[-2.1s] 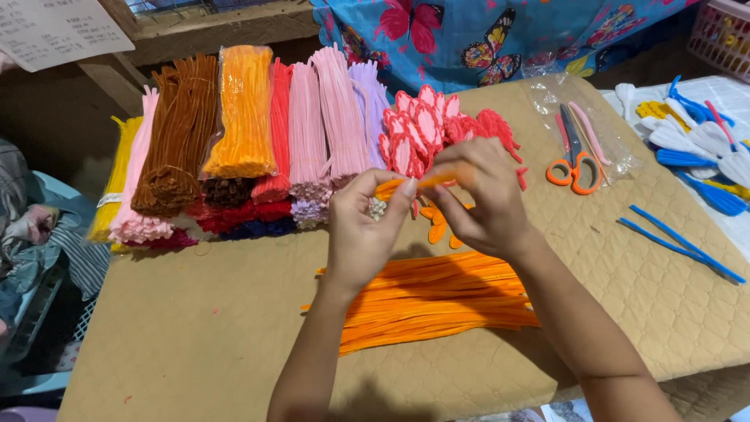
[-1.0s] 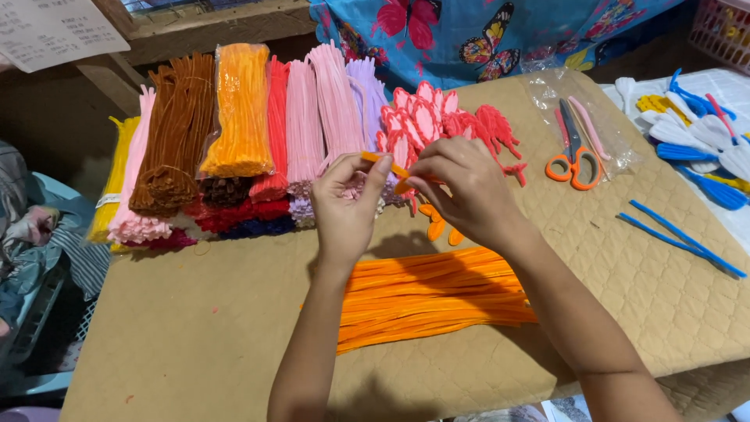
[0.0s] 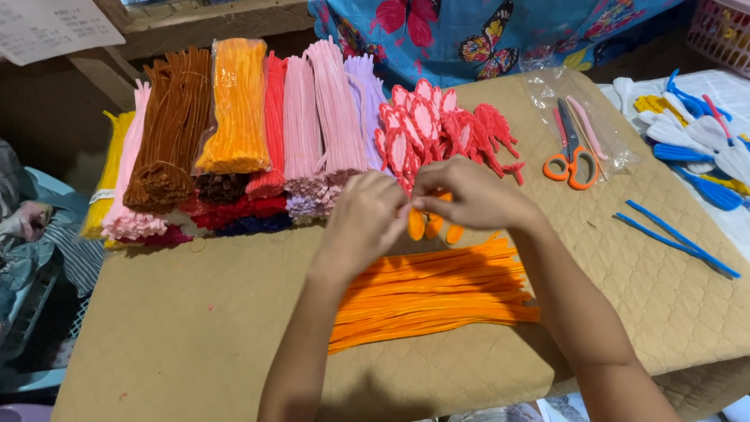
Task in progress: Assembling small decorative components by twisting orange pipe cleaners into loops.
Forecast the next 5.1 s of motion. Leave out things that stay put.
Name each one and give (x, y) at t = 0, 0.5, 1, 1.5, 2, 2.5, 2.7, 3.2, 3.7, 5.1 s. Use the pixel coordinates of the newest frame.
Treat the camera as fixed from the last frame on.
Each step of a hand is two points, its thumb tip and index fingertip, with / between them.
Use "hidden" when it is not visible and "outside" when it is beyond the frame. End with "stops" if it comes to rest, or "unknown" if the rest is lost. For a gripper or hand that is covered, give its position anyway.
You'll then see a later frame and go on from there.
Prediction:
orange pipe cleaner: (416, 219) (415, 199) (392, 191) (373, 186) (388, 172) (370, 184) (365, 187) (351, 190) (356, 187) (382, 155)
left hand: (408, 210)/(402, 211) (414, 209)/(415, 206) (392, 192)/(388, 206) (367, 187)/(375, 201) (391, 194)/(392, 189) (393, 189)/(387, 188) (388, 187)/(385, 190) (365, 180)/(367, 187) (375, 180)/(377, 196) (404, 149)/(402, 162)
right hand: (415, 206)/(423, 209) (419, 191)/(422, 192) (416, 185)/(416, 183) (392, 198)/(388, 196) (403, 180)/(404, 181) (388, 193)/(386, 190) (390, 196)/(387, 194) (379, 197)/(376, 186) (386, 188)/(385, 192) (414, 166)/(408, 158)

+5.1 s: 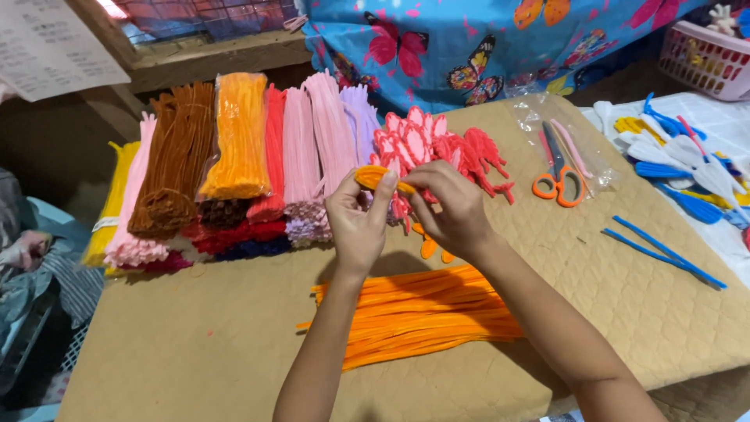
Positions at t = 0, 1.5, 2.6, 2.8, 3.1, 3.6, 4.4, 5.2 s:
orange pipe cleaner: (376, 178) (383, 183) (375, 181) (367, 180) (373, 180) (389, 189) (391, 181) (439, 223)
left hand: (396, 172)/(396, 185) (406, 180)/(401, 190) (396, 178)/(393, 188) (389, 179)/(386, 189) (396, 181)/(392, 185) (392, 176)/(391, 194) (408, 181)/(402, 187) (347, 170)/(338, 148)
right hand: (406, 188)/(401, 181) (412, 186)/(414, 204) (405, 186)/(405, 205) (400, 198)/(397, 193) (402, 194)/(400, 191) (398, 203)/(392, 201) (405, 190)/(400, 192) (425, 227)/(415, 217)

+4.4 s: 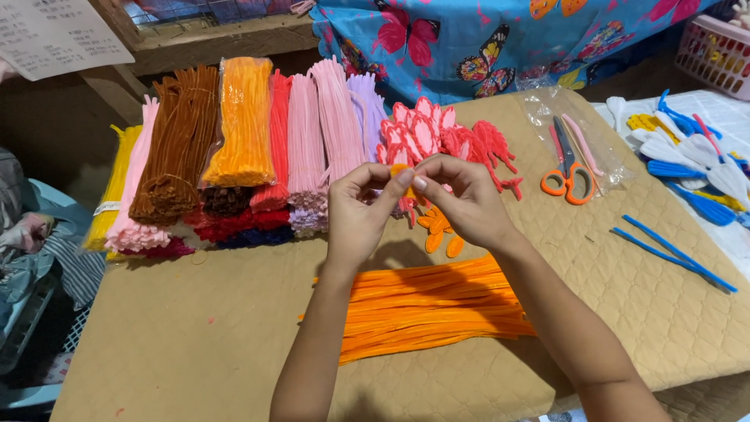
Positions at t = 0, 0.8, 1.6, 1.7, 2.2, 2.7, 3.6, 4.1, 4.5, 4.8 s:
orange pipe cleaner: (400, 172) (447, 217) hidden hidden hidden hidden hidden hidden hidden hidden
orange pipe cleaner: hidden hidden (399, 267) (394, 253) (404, 203) (332, 160) (419, 196) (422, 204) (350, 171) (342, 172)
left hand: (418, 173)/(411, 178) (356, 159)/(347, 136) (331, 165)/(319, 140) (330, 166)/(318, 143) (367, 164)/(375, 145) (223, 156)/(229, 137) (408, 168)/(409, 166) (412, 174)/(413, 173) (310, 157)/(323, 152) (300, 164)/(310, 154)
right hand: (414, 182)/(408, 184) (432, 221)/(423, 210) (399, 282)/(411, 274) (398, 267)/(396, 267) (404, 207)/(394, 217) (436, 176)/(435, 167) (416, 170)/(421, 150) (420, 184)/(421, 166) (388, 203)/(398, 170) (392, 197)/(397, 172)

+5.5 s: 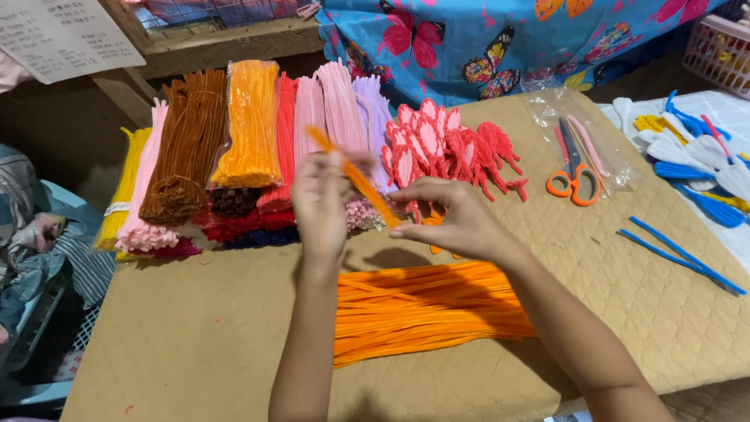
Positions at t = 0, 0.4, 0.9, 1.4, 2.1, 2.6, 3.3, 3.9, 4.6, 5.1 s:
orange pipe cleaner: (356, 178) (454, 159) (464, 152) (465, 155) (465, 154) (466, 155) (467, 155) (431, 169) (443, 170) (428, 172)
left hand: (337, 149)/(346, 152) (383, 165)/(383, 135) (419, 173)/(415, 162) (420, 174)/(416, 166) (418, 174)/(413, 163) (418, 176)/(413, 165) (417, 172)/(413, 164) (403, 169)/(402, 164) (418, 183)/(417, 180) (398, 181)/(400, 180)
right hand: (395, 231)/(389, 201) (428, 180)/(429, 176) (436, 157)/(438, 155) (433, 162)/(435, 155) (433, 160)/(437, 162) (433, 161)/(436, 155) (434, 161)/(437, 158) (423, 180)/(425, 170) (427, 176)/(427, 173) (438, 187)/(423, 190)

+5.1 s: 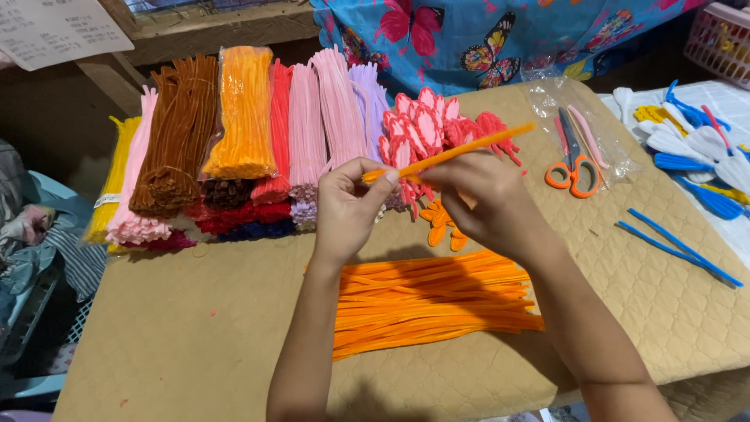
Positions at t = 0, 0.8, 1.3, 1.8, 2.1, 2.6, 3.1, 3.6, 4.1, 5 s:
orange pipe cleaner: (428, 163) (435, 196) (431, 194) (430, 150) (431, 150) (417, 187) (423, 196) (424, 170) (410, 166) (390, 152)
left hand: (396, 173)/(399, 172) (429, 197)/(425, 197) (418, 186)/(416, 184) (416, 166)/(417, 164) (406, 163)/(389, 133) (410, 178)/(407, 169) (412, 205)/(417, 207) (427, 182)/(425, 190) (409, 164)/(409, 182) (393, 159)/(394, 157)
right hand: (438, 179)/(423, 182) (436, 187)/(440, 197) (428, 180)/(423, 178) (421, 159)/(421, 165) (435, 156)/(437, 159) (424, 187)/(427, 188) (427, 190)/(430, 192) (441, 160)/(437, 152) (426, 183)/(424, 178) (490, 140)/(498, 135)

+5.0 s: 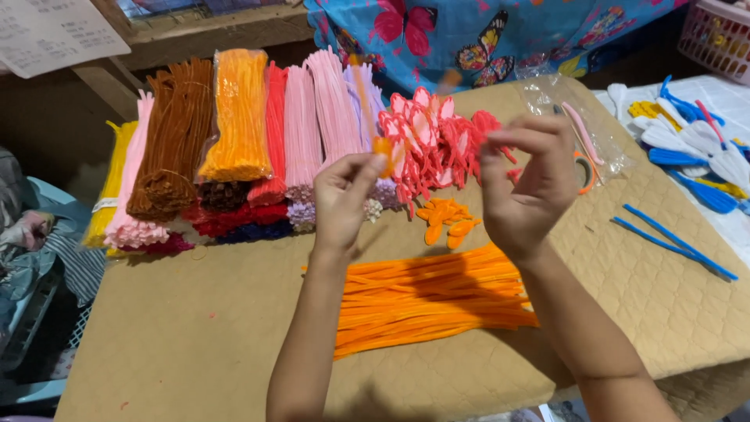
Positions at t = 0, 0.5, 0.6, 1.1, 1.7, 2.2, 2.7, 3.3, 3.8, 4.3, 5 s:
orange pipe cleaner: (383, 150) (400, 156) (396, 158) (399, 170) (389, 164) (427, 170) (419, 167) (420, 166) (414, 163) (419, 166) (403, 159)
left hand: (386, 157)/(387, 155) (402, 157)/(402, 158) (396, 158)/(397, 159) (396, 163)/(402, 174) (390, 162)/(390, 175) (433, 179)/(426, 181) (424, 180)/(423, 183) (421, 179)/(421, 183) (414, 174)/(414, 178) (418, 185)/(419, 183) (414, 168)/(415, 167)
right hand: (480, 136)/(488, 132) (402, 170)/(404, 151) (410, 168)/(412, 158) (406, 181)/(408, 171) (455, 145)/(442, 142) (464, 119)/(466, 113) (431, 169)/(425, 165) (432, 172)/(428, 167) (427, 174)/(423, 169) (424, 176)/(417, 162) (427, 179)/(430, 175)

